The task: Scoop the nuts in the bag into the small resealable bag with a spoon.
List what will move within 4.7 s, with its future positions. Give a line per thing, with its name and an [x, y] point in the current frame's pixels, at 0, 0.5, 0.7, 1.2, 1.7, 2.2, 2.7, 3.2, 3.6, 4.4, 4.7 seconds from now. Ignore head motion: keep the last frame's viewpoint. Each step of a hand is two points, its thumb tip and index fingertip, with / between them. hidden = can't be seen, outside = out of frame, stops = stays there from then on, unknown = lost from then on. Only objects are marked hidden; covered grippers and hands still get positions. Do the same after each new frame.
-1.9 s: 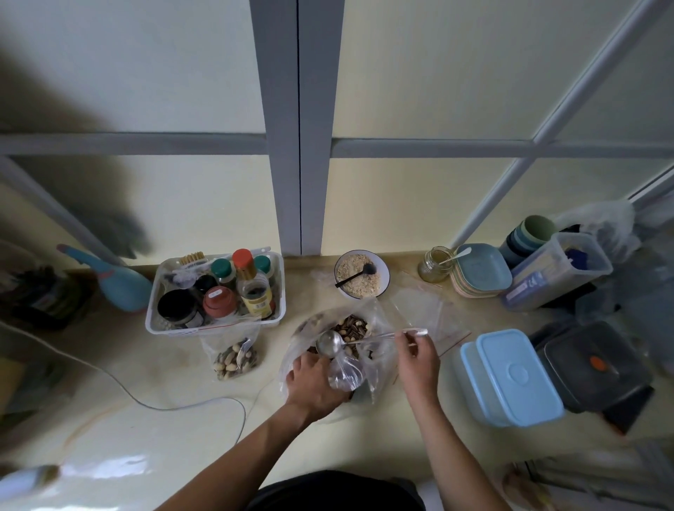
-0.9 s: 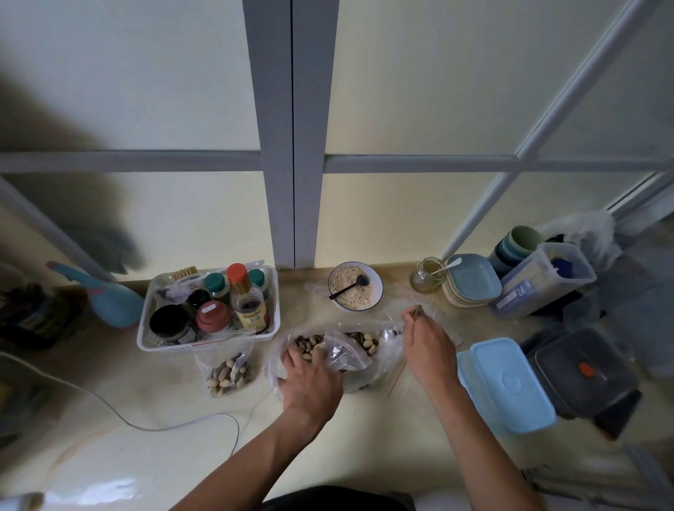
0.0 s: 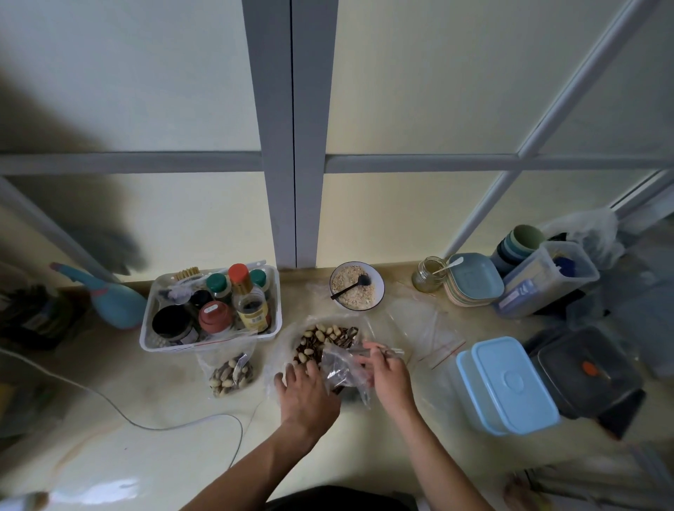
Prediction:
long metal spoon: [369, 352] [381, 347] [398, 340] [381, 345] [356, 356] [356, 341] [364, 331] [369, 342] [355, 347] [354, 365] [360, 357]
large plastic bag of mixed nuts: [329, 351] [331, 357] [334, 356] [333, 355] [337, 369] [337, 369] [337, 369] [337, 369] [332, 367] [328, 361] [324, 363]
small clear resealable bag: [343, 370] [333, 370] [332, 367] [338, 374] [328, 358] [326, 355] [323, 349] [323, 362] [318, 356] [315, 358] [314, 361]
left hand: [333, 390]/[313, 369] [314, 388]/[312, 364] [312, 388]/[309, 363] [350, 383]/[325, 357] [338, 369]/[320, 344] [330, 369]/[311, 340] [332, 363]/[308, 337] [325, 372]/[303, 350] [313, 366]/[299, 351] [313, 372]/[298, 344] [311, 376]/[295, 343]
right hand: [374, 348]/[360, 348] [400, 343]/[384, 345] [418, 333]/[400, 337] [398, 328]/[382, 340] [361, 358]/[346, 353] [371, 346]/[356, 341] [384, 338]/[367, 330] [388, 334]/[379, 341] [366, 347]/[357, 345] [364, 362]/[353, 362] [370, 353]/[359, 354]

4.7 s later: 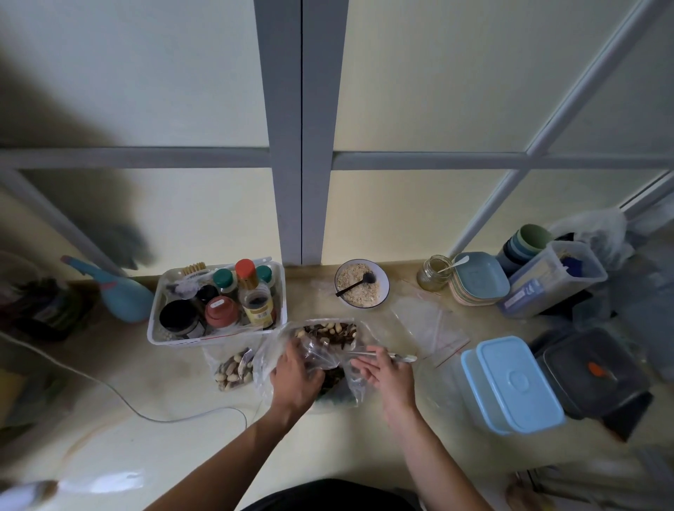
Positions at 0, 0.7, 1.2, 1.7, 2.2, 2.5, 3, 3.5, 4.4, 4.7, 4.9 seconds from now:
long metal spoon: [364, 354] [387, 340] [333, 365] [343, 357] [353, 337] [370, 336] [354, 345] [341, 336] [373, 336] [376, 332] [381, 335]
left hand: [315, 371]/[299, 338] [330, 367]/[307, 341] [339, 366]/[309, 340] [333, 367]/[308, 343] [336, 362]/[307, 339] [333, 362]/[304, 337] [324, 370]/[303, 341] [320, 373]/[301, 346] [325, 370]/[301, 344] [329, 370]/[303, 342] [330, 366]/[303, 341]
right hand: [374, 350]/[364, 350] [408, 336]/[392, 338] [353, 366]/[338, 363] [356, 358]/[342, 353] [371, 346]/[358, 338] [389, 332]/[380, 336] [353, 334]/[357, 345] [339, 328]/[336, 333] [393, 331]/[379, 334] [400, 327]/[383, 328] [401, 327]/[386, 331]

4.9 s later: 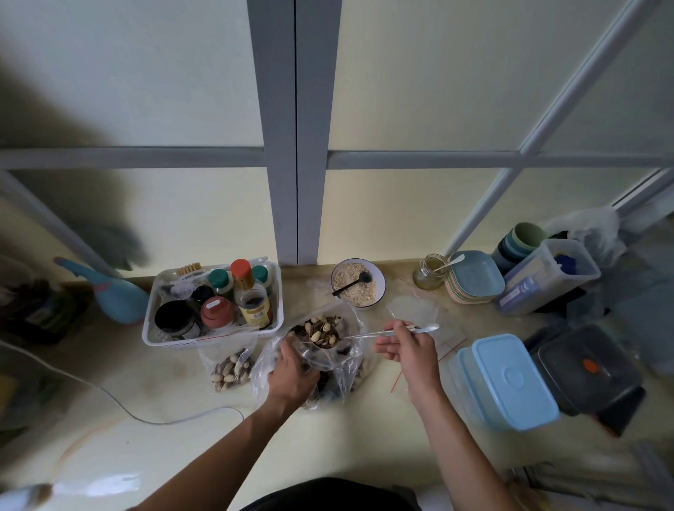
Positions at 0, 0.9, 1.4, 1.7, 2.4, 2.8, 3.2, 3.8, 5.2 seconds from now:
long metal spoon: [377, 334] [338, 346] [364, 335] [344, 343] [357, 344] [349, 347] [348, 353] [364, 340] [335, 352]
left hand: [327, 365]/[300, 341] [317, 367]/[295, 343] [313, 372]/[290, 344] [316, 371]/[291, 341] [319, 372]/[295, 341] [315, 370]/[292, 341] [318, 372]/[293, 342] [318, 371]/[295, 337] [320, 366]/[302, 337]
right hand: [397, 326]/[383, 330] [352, 357]/[339, 351] [380, 334]/[371, 338] [358, 342]/[348, 345] [364, 339]/[356, 342] [352, 337]/[354, 349] [363, 345]/[351, 350] [379, 337]/[364, 338] [352, 353]/[339, 351]

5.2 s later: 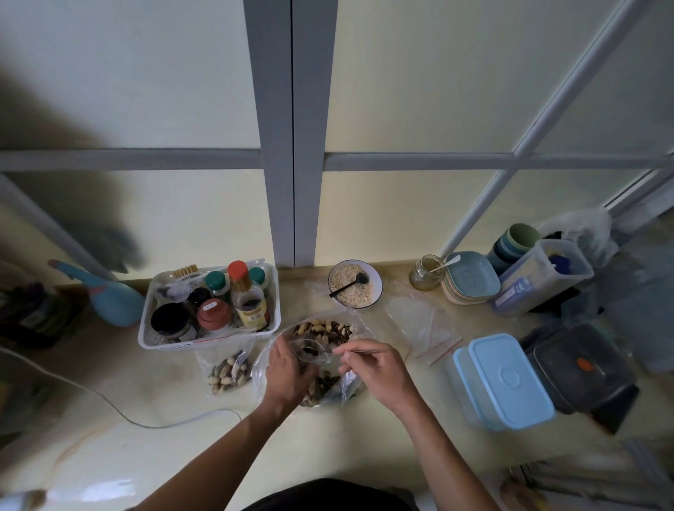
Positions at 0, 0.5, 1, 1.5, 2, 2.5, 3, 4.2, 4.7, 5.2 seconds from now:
long metal spoon: [333, 353] [348, 343] [361, 353] [371, 364] stops
small clear resealable bag: [313, 365] [315, 364] [314, 369] [308, 376] [310, 382] [298, 386] [226, 436] [232, 434] [190, 382] [188, 376]
left hand: [318, 367]/[299, 338] [319, 367]/[296, 339] [326, 376]/[294, 342] [313, 371]/[298, 358] [314, 384]/[300, 370] [281, 401]/[274, 399] [207, 416]/[208, 426] [206, 413]/[212, 420] [165, 366]/[170, 365] [177, 379]/[159, 391]
right hand: [350, 354]/[337, 352] [371, 351]/[355, 349] [379, 354]/[371, 354] [411, 384]/[426, 392] [324, 386]/[325, 387] [323, 367]/[323, 373] [262, 405]/[260, 408] [251, 414]/[250, 420] [209, 368]/[206, 374] [246, 371]/[237, 376]

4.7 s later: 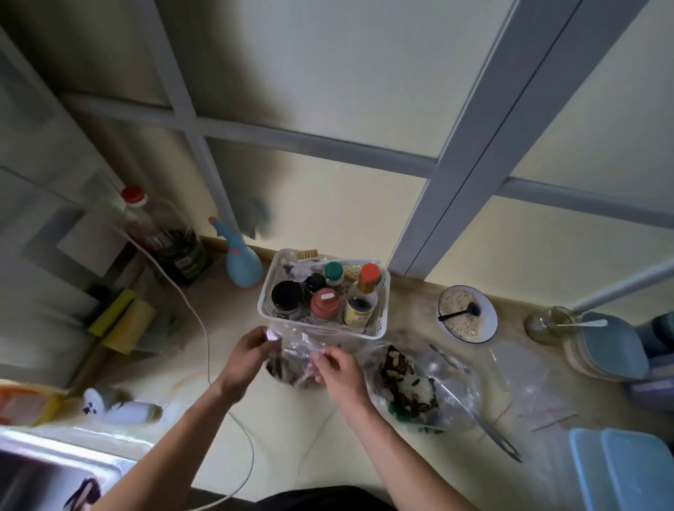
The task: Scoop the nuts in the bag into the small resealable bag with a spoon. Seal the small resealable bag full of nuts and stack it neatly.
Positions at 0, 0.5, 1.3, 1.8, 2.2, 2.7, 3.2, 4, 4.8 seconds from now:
small clear resealable bag: [529, 386] [529, 386] [529, 386] [529, 386] [525, 368] [512, 413] [491, 428] [443, 437] [429, 424]
left hand: [281, 341]/[283, 340] [282, 353]/[265, 358] [358, 403]/[352, 377] [445, 396]/[462, 388] [445, 395]/[464, 390] [508, 403]/[502, 407] [493, 435]/[481, 437] [447, 412]/[435, 406] [435, 396]/[435, 403]
right hand: [316, 356]/[312, 361] [344, 369]/[335, 370] [455, 398]/[449, 396] [519, 394]/[506, 380] [537, 371]/[529, 365] [535, 401]/[534, 393] [521, 441]/[515, 434] [454, 421]/[452, 428] [442, 405]/[440, 411]

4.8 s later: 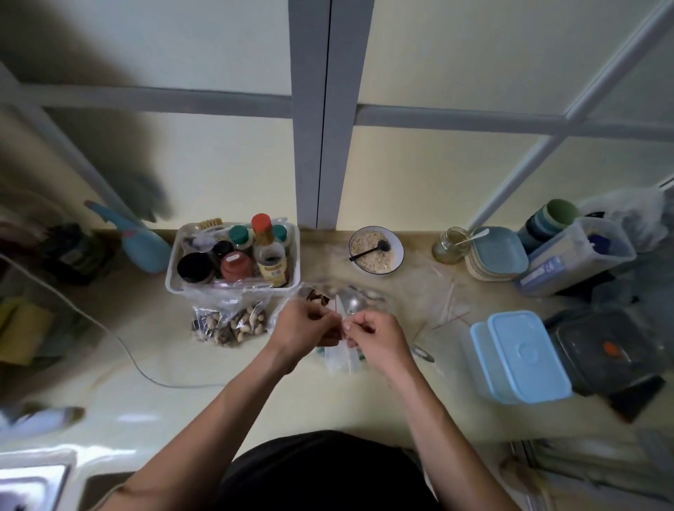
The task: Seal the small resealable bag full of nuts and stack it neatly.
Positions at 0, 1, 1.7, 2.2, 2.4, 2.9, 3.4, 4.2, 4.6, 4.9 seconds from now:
long metal spoon: [414, 349] [414, 349] [414, 349] [414, 349] [388, 332] [374, 295] [353, 305] [327, 299] [329, 306] [351, 297]
small clear resealable bag: [340, 346] [329, 363] [323, 357] [317, 344] [308, 337] [287, 331] [289, 341] [290, 353] [294, 360] [299, 363]
left hand: [335, 317]/[337, 324] [321, 326]/[314, 334] [347, 311]/[345, 300] [332, 348]/[321, 316] [323, 339]/[307, 312] [305, 333]/[288, 299] [306, 345]/[285, 311] [305, 353]/[284, 323] [315, 355]/[287, 329] [320, 356]/[289, 331]
right hand: [346, 326]/[344, 331] [372, 329]/[379, 316] [334, 339]/[340, 340] [395, 321]/[395, 318] [408, 353]/[415, 349] [390, 304]/[394, 298] [368, 315]/[362, 311] [341, 311]/[337, 307] [337, 327]/[328, 315] [358, 314]/[349, 304]

